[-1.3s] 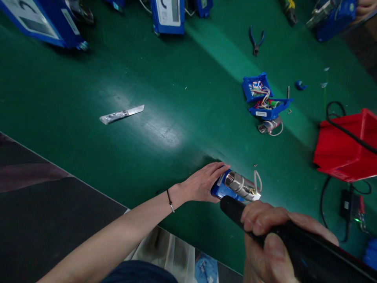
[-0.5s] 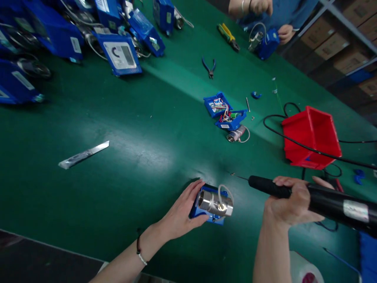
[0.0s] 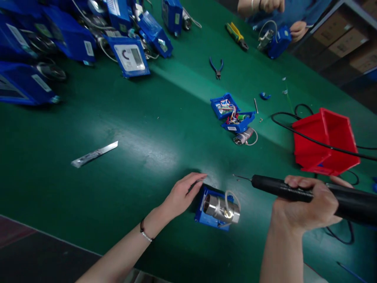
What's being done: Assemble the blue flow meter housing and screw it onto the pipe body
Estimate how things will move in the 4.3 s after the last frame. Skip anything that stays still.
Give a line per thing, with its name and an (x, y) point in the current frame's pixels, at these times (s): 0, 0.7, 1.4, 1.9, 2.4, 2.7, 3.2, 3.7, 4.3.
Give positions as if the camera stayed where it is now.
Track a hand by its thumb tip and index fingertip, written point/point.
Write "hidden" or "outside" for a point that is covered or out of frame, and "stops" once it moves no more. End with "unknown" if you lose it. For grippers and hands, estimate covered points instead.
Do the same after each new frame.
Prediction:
blue flow meter with steel pipe body: (217, 208) (217, 208) (217, 208) (217, 208) (218, 210) (220, 210) (220, 209) (219, 210) (224, 230)
black electric screwdriver: (315, 197) (295, 194) hidden hidden hidden outside outside outside (336, 217)
left hand: (200, 184)/(207, 176) (214, 181)/(214, 179) (211, 192)/(207, 186) (197, 187)/(207, 175) (211, 236)/(212, 189) (216, 236)/(220, 195) (215, 233)/(220, 197) (216, 234)/(218, 195) (214, 263)/(215, 207)
right hand: (315, 189)/(337, 182) (306, 189)/(323, 175) unknown

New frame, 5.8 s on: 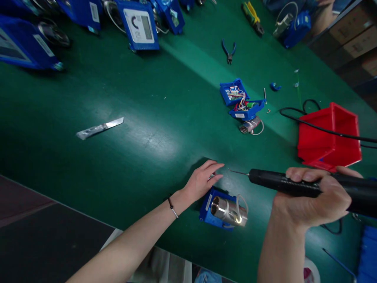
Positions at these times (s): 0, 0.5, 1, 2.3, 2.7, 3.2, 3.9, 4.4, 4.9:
blue flow meter with steel pipe body: (223, 211) (223, 211) (223, 211) (233, 213) stops
black electric screwdriver: (315, 189) (308, 188) (305, 186) (328, 206) (319, 212) (318, 211) (315, 209) stops
left hand: (221, 176)/(226, 166) (223, 176)/(224, 174) (221, 176)/(220, 175) (222, 217)/(226, 193) (223, 234)/(219, 197) (214, 228)/(221, 197) stops
right hand: (321, 182)/(342, 172) (316, 182)/(334, 170) (310, 180)/(329, 167) (336, 204)/(360, 191) (313, 207)/(332, 193) (311, 208)/(329, 195) (315, 209)/(331, 194) (314, 209)/(330, 195) (312, 209)/(329, 195)

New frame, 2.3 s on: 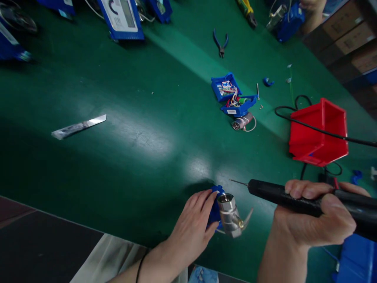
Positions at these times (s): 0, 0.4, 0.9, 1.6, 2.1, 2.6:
black electric screwdriver: (315, 204) (306, 211) (305, 210) (302, 208) stops
left hand: (214, 216)/(217, 191) (214, 233)/(210, 196) (206, 227)/(212, 196) stops
right hand: (323, 202)/(347, 188) (301, 206)/(319, 191) (299, 207)/(317, 193) (303, 208)/(319, 192) (302, 208)/(318, 193) (300, 207)/(316, 193)

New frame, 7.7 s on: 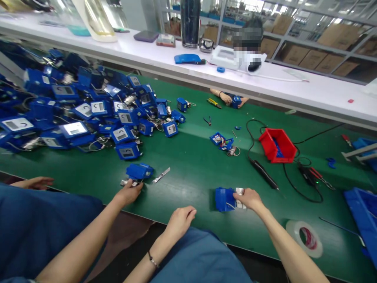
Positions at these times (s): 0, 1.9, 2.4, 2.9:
blue flow meter with steel pipe body: (230, 199) hidden (140, 228) outside
right hand: (236, 191)/(240, 194) (214, 185)/(211, 198) unknown

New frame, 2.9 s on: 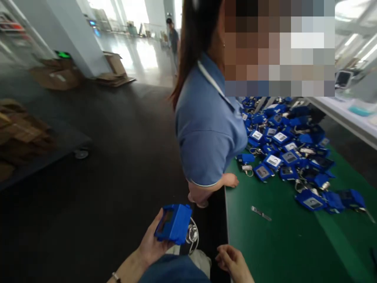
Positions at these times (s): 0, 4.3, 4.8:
right hand: (220, 248)/(218, 253) (239, 46)/(240, 46) (240, 47)/(241, 47)

